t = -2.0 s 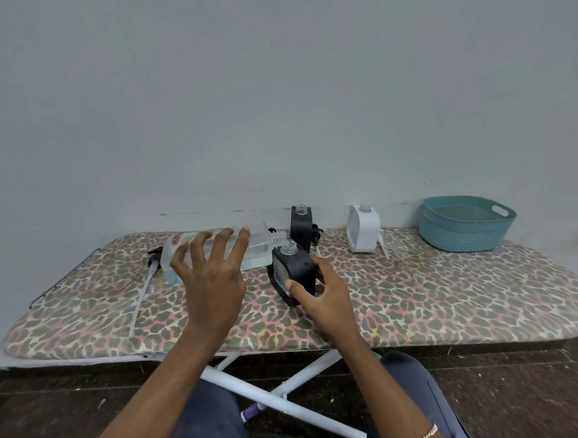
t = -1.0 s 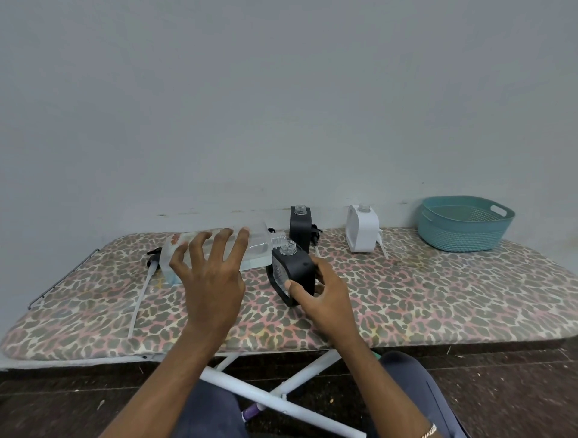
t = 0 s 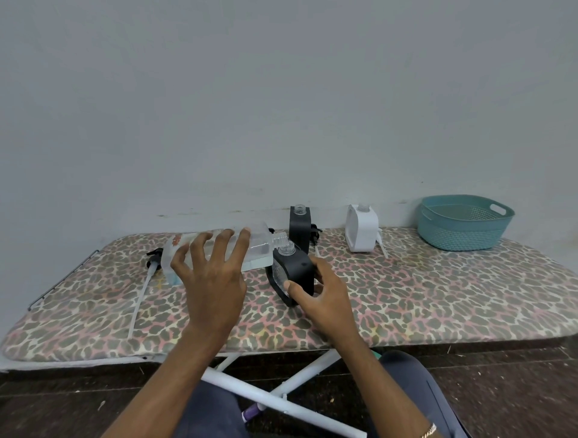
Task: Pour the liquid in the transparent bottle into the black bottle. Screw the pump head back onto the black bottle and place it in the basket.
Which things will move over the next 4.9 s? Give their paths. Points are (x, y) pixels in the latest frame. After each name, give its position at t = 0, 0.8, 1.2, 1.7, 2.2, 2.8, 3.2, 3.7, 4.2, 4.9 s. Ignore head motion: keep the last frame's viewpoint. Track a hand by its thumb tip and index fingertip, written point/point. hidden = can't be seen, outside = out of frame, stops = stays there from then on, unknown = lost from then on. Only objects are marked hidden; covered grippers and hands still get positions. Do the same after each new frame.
large transparent bottle: (219, 253) (219, 253) (220, 254) (224, 242) (212, 256) stops
black square dispenser bottle: (292, 273) (291, 272) (291, 273) (287, 271) (284, 272) (276, 274) stops
black pump head: (271, 230) (271, 230) (271, 230) (271, 230) (271, 230) (271, 230) (271, 230) (271, 230) (269, 237) (255, 174)
left hand: (218, 275)/(236, 233) (217, 274)/(237, 231) (219, 276)/(235, 231) (238, 253)/(217, 232) (227, 253)/(203, 240) (295, 273)/(258, 248) (279, 290)/(260, 254) (276, 287)/(265, 267) (277, 286)/(266, 267) (277, 288)/(265, 259)
right hand: (287, 281)/(298, 260) (286, 281)/(297, 260) (286, 281)/(298, 261) (281, 281)/(296, 259) (271, 295)/(294, 276) (310, 260)/(294, 281) (311, 259)/(298, 272) (253, 179)/(268, 182) (260, 233)/(267, 231) (252, 168)/(266, 176)

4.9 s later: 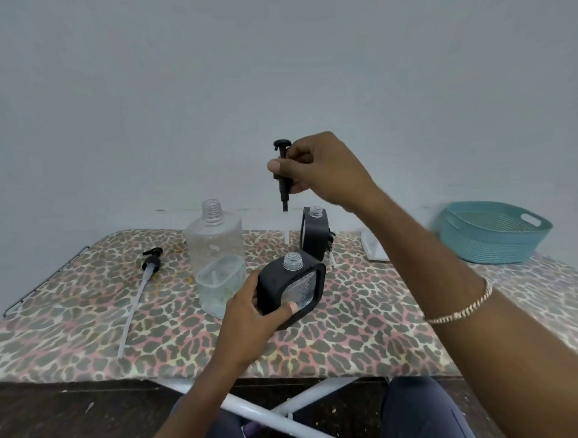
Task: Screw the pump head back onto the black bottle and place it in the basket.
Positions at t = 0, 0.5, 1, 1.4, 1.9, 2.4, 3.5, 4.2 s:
black pump head: (284, 172) (298, 227) (297, 249) stops
right hand: (273, 164)/(287, 174) (288, 231)/(295, 227) (297, 266)/(293, 249) (276, 266)/(296, 249) (275, 263)/(303, 256) (277, 261)/(306, 254) (283, 266)/(300, 257) (283, 263)/(289, 260)

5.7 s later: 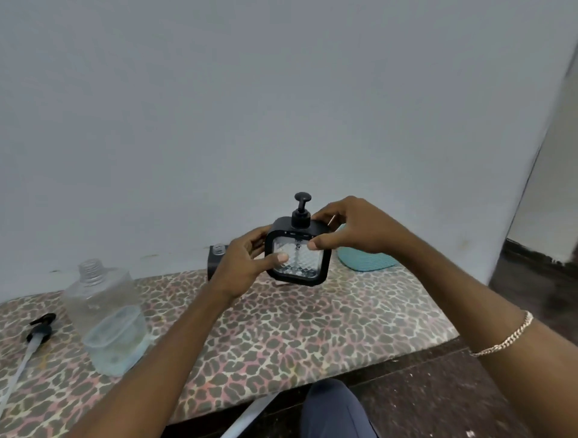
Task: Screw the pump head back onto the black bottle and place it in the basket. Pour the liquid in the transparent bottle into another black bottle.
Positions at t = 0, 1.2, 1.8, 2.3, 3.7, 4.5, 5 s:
black square dispenser bottle: (299, 252) (383, 226) (385, 233) stops
black pump head: (302, 210) (383, 208) (391, 217) (389, 215) stops
black square dispenser bottle: (217, 260) (217, 260) (217, 260) (217, 260) (221, 264) (208, 303) (208, 311)
left hand: (288, 255)/(280, 228) (369, 236)/(375, 223) (375, 242)/(380, 224) (379, 238)/(378, 236) (197, 282)/(193, 265) (159, 313)/(153, 298) (129, 306)/(61, 299)
right hand: (308, 243)/(309, 227) (385, 229)/(401, 227) (387, 236)/(398, 230) (389, 234)/(395, 230) (205, 274)/(227, 259) (200, 313)/(212, 299) (202, 323)/(215, 298)

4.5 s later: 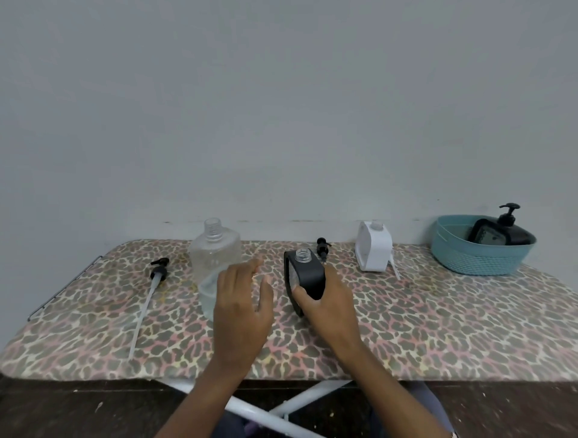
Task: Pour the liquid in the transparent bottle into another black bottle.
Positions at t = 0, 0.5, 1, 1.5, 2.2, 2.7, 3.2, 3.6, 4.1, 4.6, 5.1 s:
large transparent bottle: (216, 265) (216, 265) (221, 274) (225, 273) (217, 275) (214, 273) stops
black square dispenser bottle: (304, 279) (306, 285) (305, 285) (297, 292) (292, 294) stops
left hand: (263, 280)/(259, 265) (237, 268)/(186, 252) (239, 267)/(212, 249) (237, 281)/(227, 245) (226, 296)/(239, 247) (219, 296)/(238, 248) stops
right hand: (296, 287)/(306, 276) (298, 297)/(312, 276) (297, 301)/(310, 280) (287, 307)/(305, 285) (283, 309)/(300, 282) (284, 309)/(297, 289) (287, 309)/(300, 281) (289, 309)/(303, 285) (289, 308)/(302, 288) stops

